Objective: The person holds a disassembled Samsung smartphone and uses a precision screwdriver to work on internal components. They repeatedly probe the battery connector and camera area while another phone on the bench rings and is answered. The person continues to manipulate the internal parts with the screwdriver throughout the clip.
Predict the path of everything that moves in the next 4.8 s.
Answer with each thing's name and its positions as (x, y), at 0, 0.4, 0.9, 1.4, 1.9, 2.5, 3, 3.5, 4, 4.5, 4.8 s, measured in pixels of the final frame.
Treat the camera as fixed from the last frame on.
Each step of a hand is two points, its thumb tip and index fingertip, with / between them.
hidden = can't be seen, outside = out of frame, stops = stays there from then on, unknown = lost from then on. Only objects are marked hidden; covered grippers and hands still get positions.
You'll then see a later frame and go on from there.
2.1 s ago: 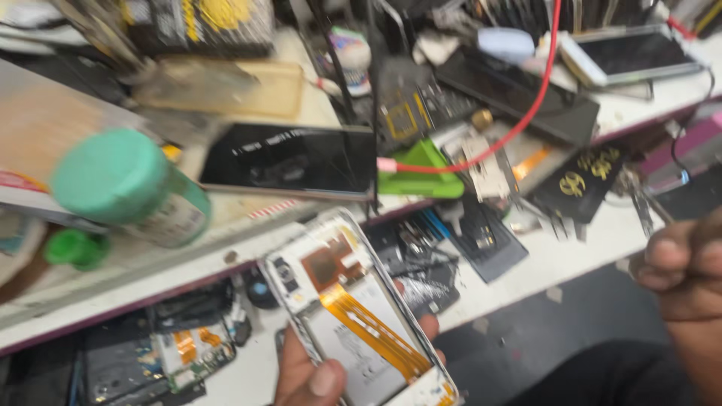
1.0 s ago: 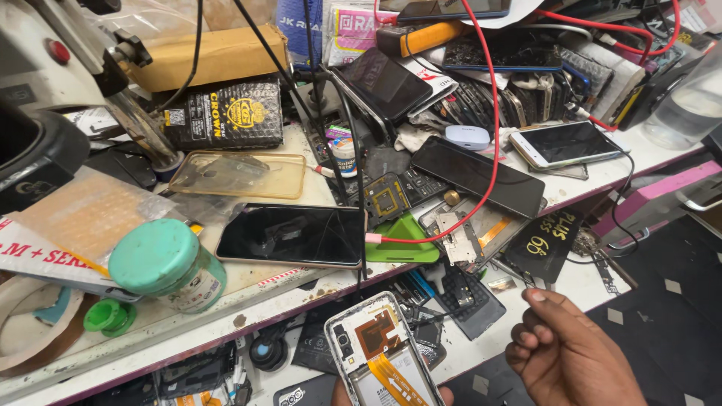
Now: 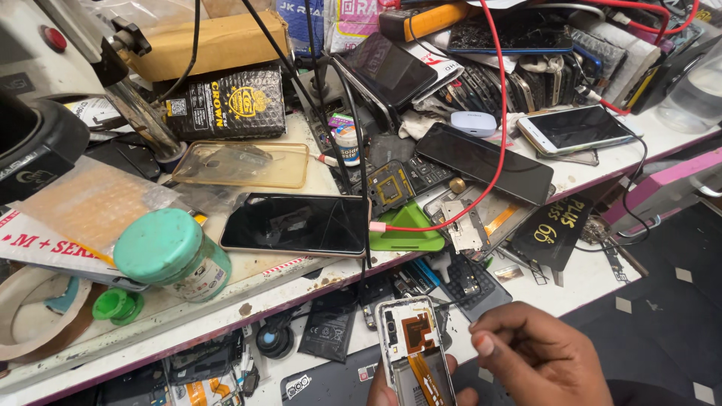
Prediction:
white Samsung phone with exposed back: (417, 367) (411, 355) (407, 384) (415, 385) (403, 382) (401, 386) (377, 396) outside outside outside outside
silver precision screwdriver with red cap: (513, 257) (513, 257) (513, 257) (513, 257) (513, 257) (513, 257) (513, 257) (513, 257) (502, 258) (517, 268) (459, 329)
left hand: (376, 369)/(415, 327) (412, 379)/(377, 333) (437, 387)/(406, 329) (448, 387)/(407, 331) (432, 383)/(394, 327) (432, 388)/(391, 330) (341, 359)/(366, 331) (292, 384)/(351, 345) (312, 382)/(382, 323) (301, 380)/(369, 325) (195, 401)/(275, 350)
right hand: (479, 343)/(481, 331) (462, 391)/(444, 358) (460, 396)/(445, 350) (463, 394)/(460, 346) (461, 397)/(445, 357) (465, 398)/(459, 371) (510, 329)/(508, 309) (576, 272)/(573, 257) (510, 269)/(514, 254) (523, 291)/(528, 289) (462, 348)/(460, 313)

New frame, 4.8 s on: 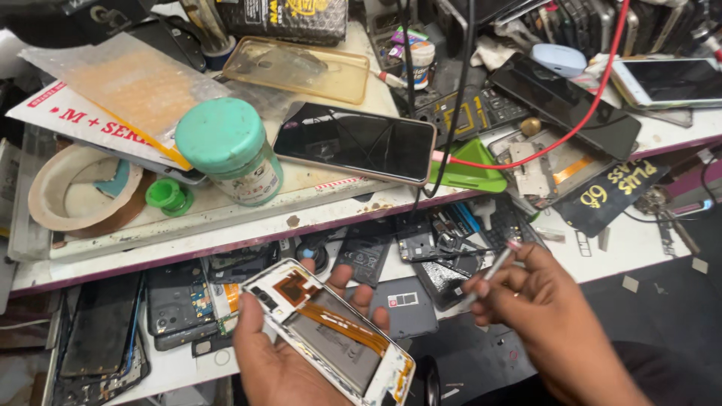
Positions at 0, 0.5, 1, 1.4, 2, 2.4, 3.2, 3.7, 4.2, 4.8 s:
white Samsung phone with exposed back: (329, 333) (309, 334) (309, 328) (342, 324) (342, 320) (341, 319) (325, 327) (324, 329) (330, 327) (334, 319)
silver precision screwdriver with red cap: (491, 274) (423, 291) (453, 279) (503, 310) (484, 309) (479, 307) (464, 314) (482, 318) (476, 321) (460, 331)
left hand: (239, 297)/(312, 265) (206, 302)/(289, 267) (224, 306)/(288, 268) (252, 301)/(322, 243) (251, 298)/(324, 242) (249, 298)/(323, 241) (236, 309)/(303, 258) (237, 304)/(302, 257) (246, 301)/(328, 258) (263, 291)/(370, 278)
right hand: (493, 291)/(495, 260) (432, 305)/(436, 258) (451, 293)/(476, 236) (499, 321)/(549, 246) (486, 322)/(531, 245) (479, 320)/(524, 242) (471, 326)/(515, 253) (484, 322)/(540, 256) (477, 328)/(532, 263) (467, 345)/(498, 279)

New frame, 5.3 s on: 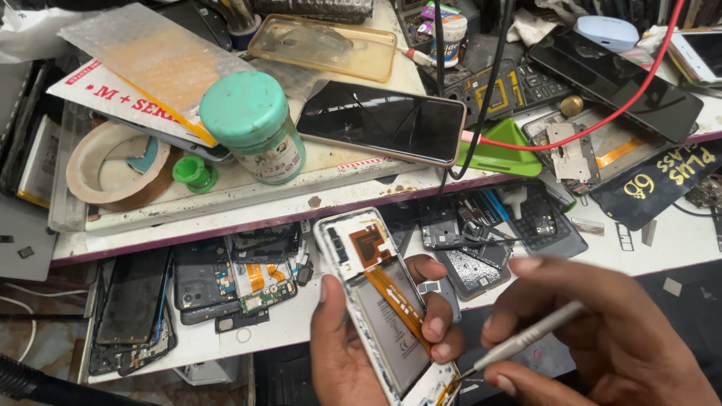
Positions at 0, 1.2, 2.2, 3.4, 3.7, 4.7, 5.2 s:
silver precision screwdriver with red cap: (528, 336) (541, 338) (530, 362) (536, 335) (521, 343) (552, 272) (569, 217)
left hand: (316, 282)/(384, 242) (304, 277)/(422, 271) (312, 275)/(431, 273) (321, 288)/(417, 270) (319, 288)/(413, 273) (310, 284)/(378, 250) (325, 269)/(374, 245)
right hand: (503, 370)/(518, 266) (535, 334)/(575, 262) (541, 378)/(543, 320) (512, 353)/(533, 302) (504, 360)/(527, 306) (542, 281)/(586, 212) (554, 235)/(578, 151)

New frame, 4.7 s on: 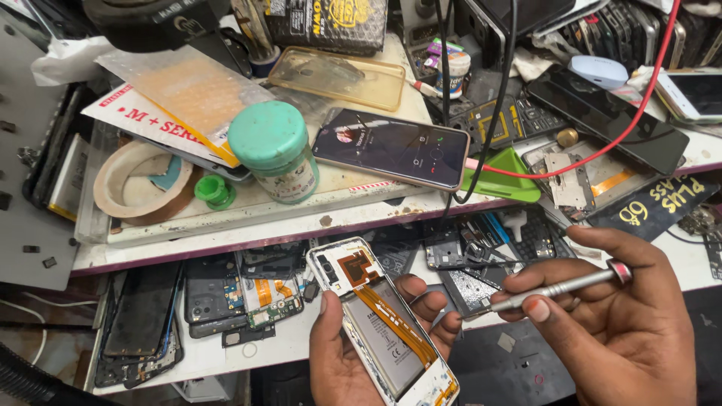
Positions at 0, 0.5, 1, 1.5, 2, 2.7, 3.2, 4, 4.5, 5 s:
white Samsung phone with exposed back: (384, 328) (386, 315) (373, 300) (384, 307) (387, 308) (393, 302) (398, 295) (354, 323) (334, 328) (335, 331)
silver precision screwdriver with red cap: (547, 291) (562, 239) (533, 197) (519, 200) (526, 197) (515, 115) (554, 192) (603, 291) (491, 283) (471, 287)
left hand: (317, 297)/(382, 266) (331, 284)/(379, 262) (320, 270)/(357, 243) (344, 275)/(363, 244) (352, 280)/(364, 247) (362, 274)/(369, 244) (372, 270)/(373, 243) (321, 295)/(331, 266) (303, 300)/(318, 266) (300, 301)/(319, 264)
right hand: (538, 299)/(578, 234) (549, 255)/(569, 178) (520, 209)/(529, 125) (512, 217)/(521, 118) (513, 217)/(523, 112) (484, 143)/(485, 112) (359, 177)/(354, 72) (598, 235)/(568, 241) (475, 278)/(467, 281) (450, 286)/(442, 284)

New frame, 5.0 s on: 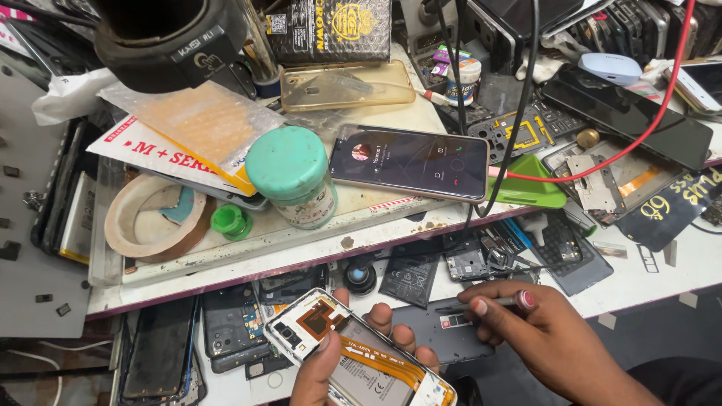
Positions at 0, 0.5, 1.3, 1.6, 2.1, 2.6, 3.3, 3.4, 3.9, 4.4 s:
white Samsung phone with exposed back: (361, 361) (362, 361) (380, 357) (381, 356) (375, 357) (367, 357) (366, 358) (365, 358) (373, 353) (379, 350)
silver precision screwdriver with red cap: (499, 301) (492, 298) (583, 333) (583, 335) (590, 334) (585, 330) (582, 329) (582, 328) (573, 339) (553, 329)
left hand: (322, 332)/(337, 289) (327, 335)/(339, 292) (323, 344)/(349, 273) (321, 341)/(351, 266) (317, 340)/(343, 268) (308, 342)/(334, 270) (306, 340)/(332, 269) (305, 341)/(331, 271) (339, 336)/(341, 266) (350, 338)/(350, 266)
right hand: (477, 302)/(467, 299) (474, 302)/(460, 296) (556, 328)/(546, 326) (560, 328)/(546, 326) (566, 324)/(549, 325) (564, 319)/(549, 323) (562, 319)/(547, 321) (561, 317)/(547, 319) (537, 345)/(535, 346) (528, 356)/(562, 256)

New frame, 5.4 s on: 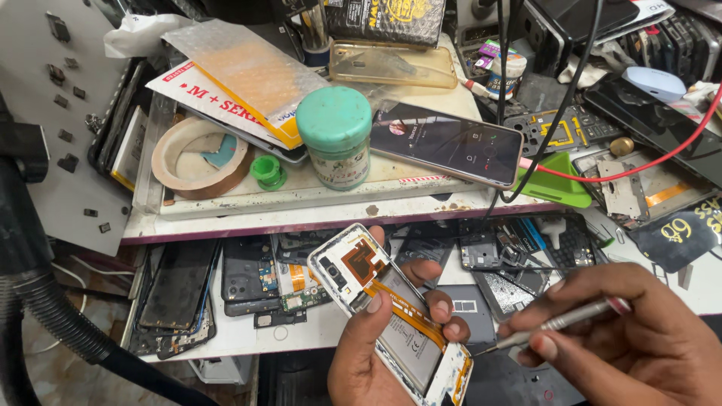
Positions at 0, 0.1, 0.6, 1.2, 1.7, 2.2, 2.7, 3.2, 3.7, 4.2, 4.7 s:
white Samsung phone with exposed back: (391, 317) (391, 317) (384, 318) (371, 321) (370, 324) (352, 321) (349, 323) (357, 318) (358, 315) (361, 322) (363, 322)
silver precision screwdriver with red cap: (555, 324) (551, 324) (541, 322) (491, 304) (468, 301) (477, 296) (643, 386) (603, 345) (568, 309) (538, 279) (467, 286)
left hand: (373, 299)/(373, 237) (372, 298)/(372, 236) (368, 300)/(363, 240) (338, 292)/(350, 238) (335, 296)/(349, 244) (318, 291)/(336, 240) (314, 294)/(334, 244) (328, 292)/(345, 243) (326, 295)/(344, 245) (329, 296)/(350, 247) (331, 294)/(351, 247)
right hand: (540, 335)/(564, 300) (536, 338)/(558, 301) (530, 337)/(547, 292) (480, 345)/(474, 328) (456, 345)/(457, 334) (467, 352)/(470, 342) (517, 387)/(512, 374) (503, 389)/(481, 359) (515, 388)/(474, 343) (532, 320)/(503, 248) (465, 303)/(488, 222)

